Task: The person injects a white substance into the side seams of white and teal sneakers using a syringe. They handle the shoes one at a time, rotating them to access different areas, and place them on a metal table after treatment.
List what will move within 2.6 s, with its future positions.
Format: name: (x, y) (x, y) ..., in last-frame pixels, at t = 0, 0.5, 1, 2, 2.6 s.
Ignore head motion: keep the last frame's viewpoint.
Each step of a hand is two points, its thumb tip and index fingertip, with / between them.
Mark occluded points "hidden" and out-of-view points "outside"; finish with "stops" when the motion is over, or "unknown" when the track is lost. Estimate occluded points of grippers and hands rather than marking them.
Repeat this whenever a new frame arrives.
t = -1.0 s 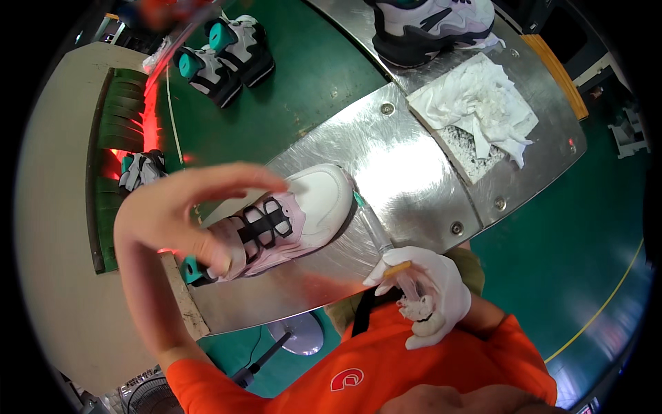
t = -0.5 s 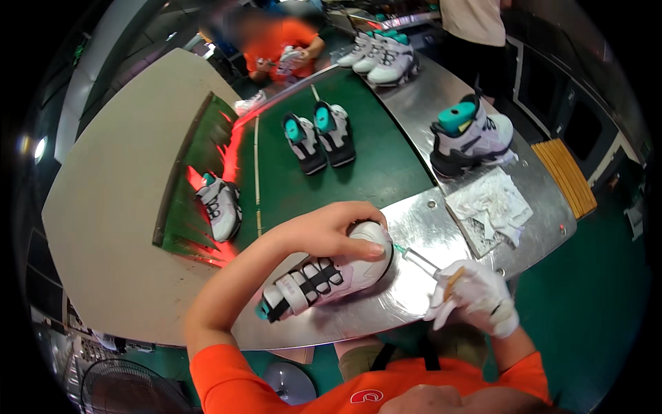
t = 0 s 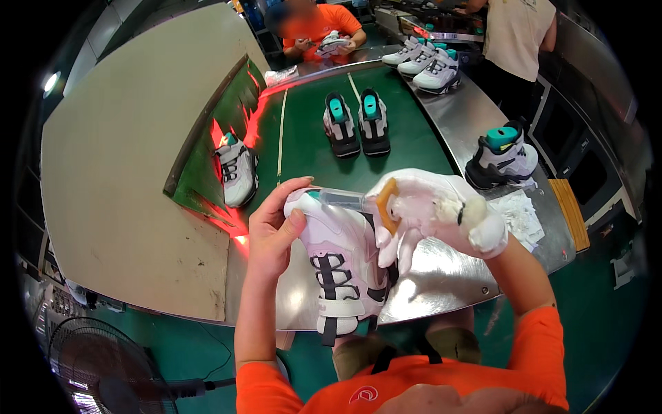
white and lilac sneaker: (341, 261) (322, 255) (322, 254) (325, 259) (328, 261)
clear syringe with teal tip: (367, 204) (332, 198) (337, 203) (369, 216) (386, 222)
left hand: (303, 213)/(306, 180) (265, 211)/(272, 194) (261, 216)/(273, 206) (261, 220)/(276, 218) (264, 221)/(277, 219)
right hand: (451, 238)/(373, 204) (374, 217)/(338, 198) (359, 203)/(342, 201) (404, 217)/(378, 214) (447, 222)/(394, 218)

